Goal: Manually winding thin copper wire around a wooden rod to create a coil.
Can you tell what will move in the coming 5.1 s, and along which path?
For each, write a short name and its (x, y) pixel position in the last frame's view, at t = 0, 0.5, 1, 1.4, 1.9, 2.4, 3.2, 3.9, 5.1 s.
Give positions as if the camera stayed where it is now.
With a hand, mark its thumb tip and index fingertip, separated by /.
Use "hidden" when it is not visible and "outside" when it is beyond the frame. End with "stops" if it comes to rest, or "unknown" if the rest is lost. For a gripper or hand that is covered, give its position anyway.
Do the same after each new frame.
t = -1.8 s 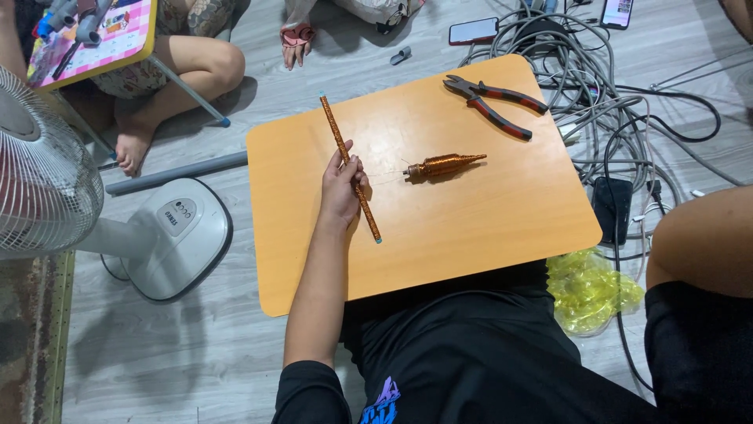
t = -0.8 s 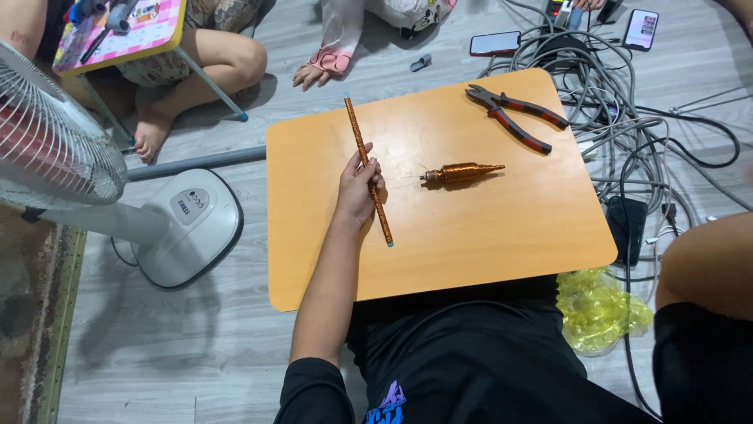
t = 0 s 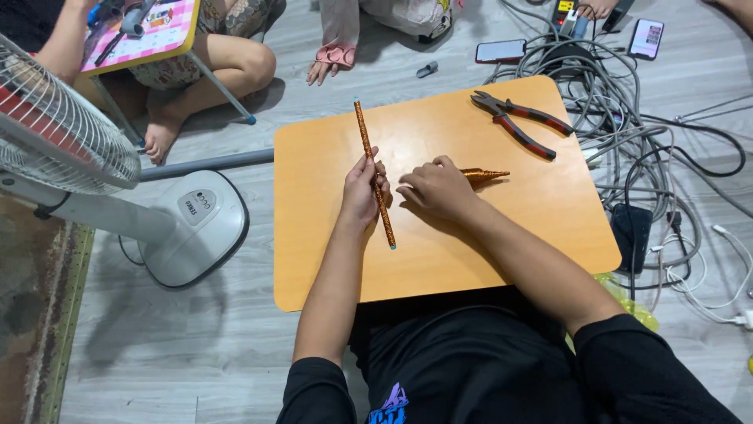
copper-wrapped rod with teal ends: (375, 174) (372, 173) (371, 172) (370, 174) (367, 174) (367, 174) (361, 165) (360, 167) (363, 173)
tapered copper wire spool: (475, 177) (489, 172) (494, 168) (499, 165) (498, 164) (498, 166) (498, 165) (503, 166) (507, 164)
left hand: (370, 159)/(375, 147) (364, 158)/(369, 145) (366, 155)/(373, 153) (372, 158)/(374, 154) (364, 155)/(367, 159) (365, 155)/(370, 153) (354, 154)/(357, 143) (354, 156)/(360, 147) (334, 154)/(360, 145)
right hand: (400, 190)/(403, 181) (416, 189)/(418, 176) (420, 177)/(421, 173) (419, 176)/(428, 171) (419, 176)/(428, 171) (421, 175)/(429, 171) (428, 165)/(435, 166) stops

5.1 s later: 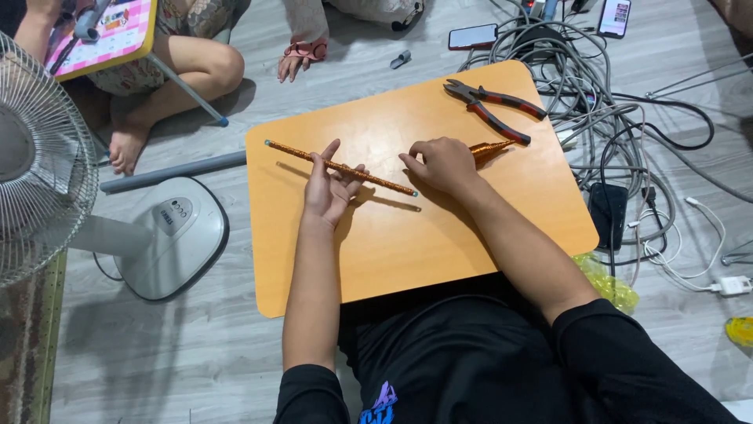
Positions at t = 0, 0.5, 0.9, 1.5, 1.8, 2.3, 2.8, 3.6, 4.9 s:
copper-wrapped rod with teal ends: (341, 168) (342, 145) (324, 151) (343, 174) (354, 172) (324, 156) (297, 156) (340, 149) (344, 138)
left hand: (309, 151)/(336, 141) (315, 150)/(330, 143) (313, 147)/(328, 148) (313, 149)/(340, 143) (333, 152)/(346, 145) (320, 152)/(318, 145) (303, 150)/(290, 137) (333, 148)/(348, 133) (367, 166)/(347, 135)
right hand: (403, 156)/(414, 157) (406, 154)/(411, 157) (405, 164)/(396, 159) (401, 163)/(400, 161) (406, 163)/(401, 159) (409, 171)/(404, 168) (396, 183)/(389, 165) (398, 165)/(397, 160) (405, 149)/(415, 151)

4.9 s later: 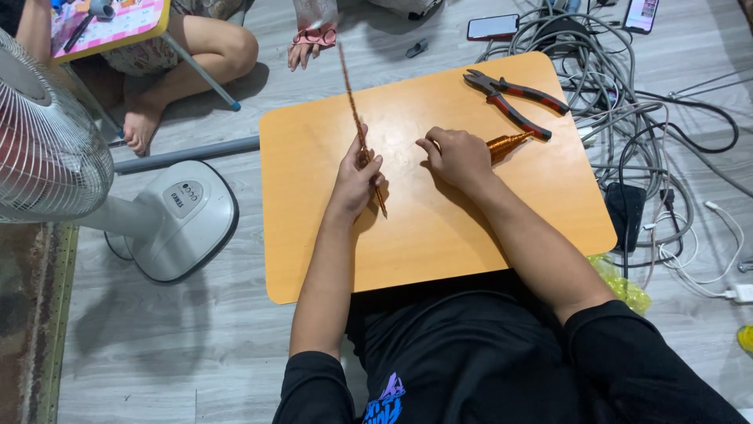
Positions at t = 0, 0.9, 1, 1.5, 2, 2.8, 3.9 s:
copper-wrapped rod with teal ends: (359, 130) (363, 124) (358, 130) (380, 124) (360, 127) (360, 128) (351, 130)
left hand: (380, 159)/(363, 126) (364, 144)/(369, 136) (369, 148)/(370, 136) (368, 144)/(373, 135) (369, 147)/(373, 135) (364, 147)/(367, 132) (362, 149)/(363, 133)

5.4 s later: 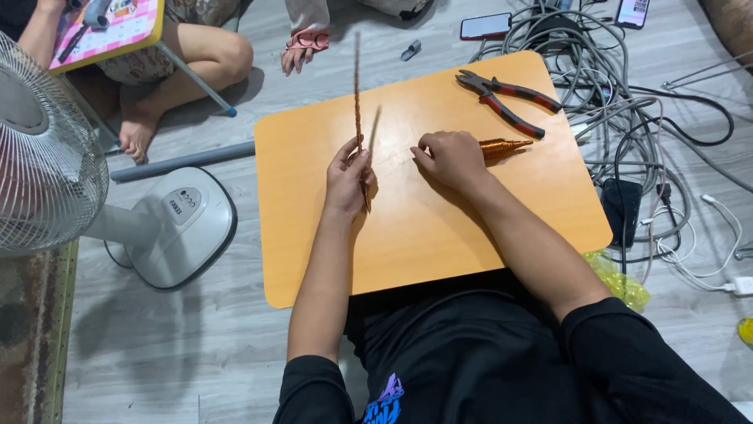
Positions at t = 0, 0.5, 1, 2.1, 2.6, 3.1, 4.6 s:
copper-wrapped rod with teal ends: (359, 125) (352, 121) (345, 120) (339, 144) (314, 151) (339, 138) (361, 124)
tapered copper wire spool: (493, 150) (491, 145) (492, 149) (490, 148) (479, 144) (473, 147) (470, 150)
left hand: (366, 150)/(360, 135) (365, 147)/(361, 133) (356, 143)/(357, 132) (347, 145)/(354, 137) (344, 142)/(338, 137) (343, 142)/(334, 130) (369, 149)/(372, 130)
right hand: (414, 149)/(425, 148) (415, 148)/(423, 148) (416, 146)/(424, 146) (416, 146)/(413, 130) (407, 168)/(401, 158) (404, 162)/(399, 158) (405, 166)/(407, 163)

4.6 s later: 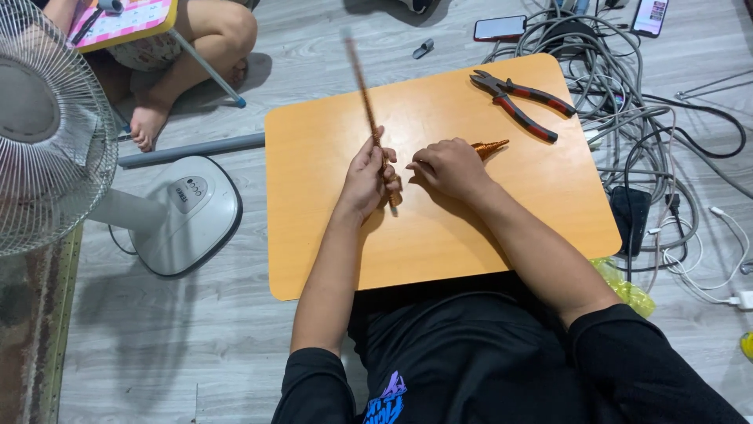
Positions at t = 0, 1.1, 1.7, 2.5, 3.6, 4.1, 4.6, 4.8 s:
copper-wrapped rod with teal ends: (372, 121) (387, 130) (388, 138) (388, 139) (391, 137) (374, 123) (377, 121) (368, 123)
left hand: (378, 146)/(382, 128) (384, 153)/(388, 137) (385, 155)/(389, 140) (384, 155)/(388, 141) (403, 164)/(391, 141) (377, 145)/(373, 131) (382, 146)/(390, 133) (378, 145)/(385, 134)

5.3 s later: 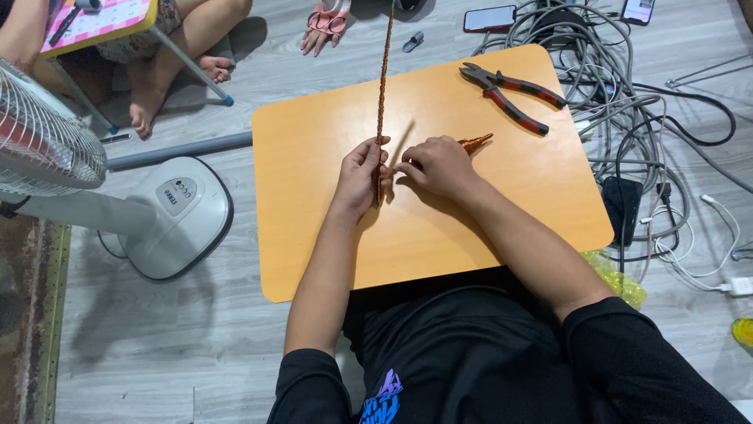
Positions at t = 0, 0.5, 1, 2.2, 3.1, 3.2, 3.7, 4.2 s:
copper-wrapped rod with teal ends: (381, 108) (376, 117) (387, 109) (400, 121) (391, 116) (392, 117) (400, 118) (401, 121)
tapered copper wire spool: (467, 146) (464, 147) (466, 147) (457, 148) (462, 147) (464, 146) (468, 146) (486, 148)
left hand: (375, 143)/(385, 138) (383, 147)/(389, 141) (382, 146)/(385, 139) (389, 152)/(391, 143) (386, 151)/(388, 139) (386, 152)/(391, 143) (387, 153)/(395, 154) (394, 153)/(402, 155)
right hand: (400, 166)/(407, 163) (400, 169)/(406, 165) (400, 168)/(407, 164) (396, 172)/(402, 168) (398, 170)/(410, 166) (399, 167)/(412, 164) (400, 156)/(416, 161) (412, 136)/(429, 154)

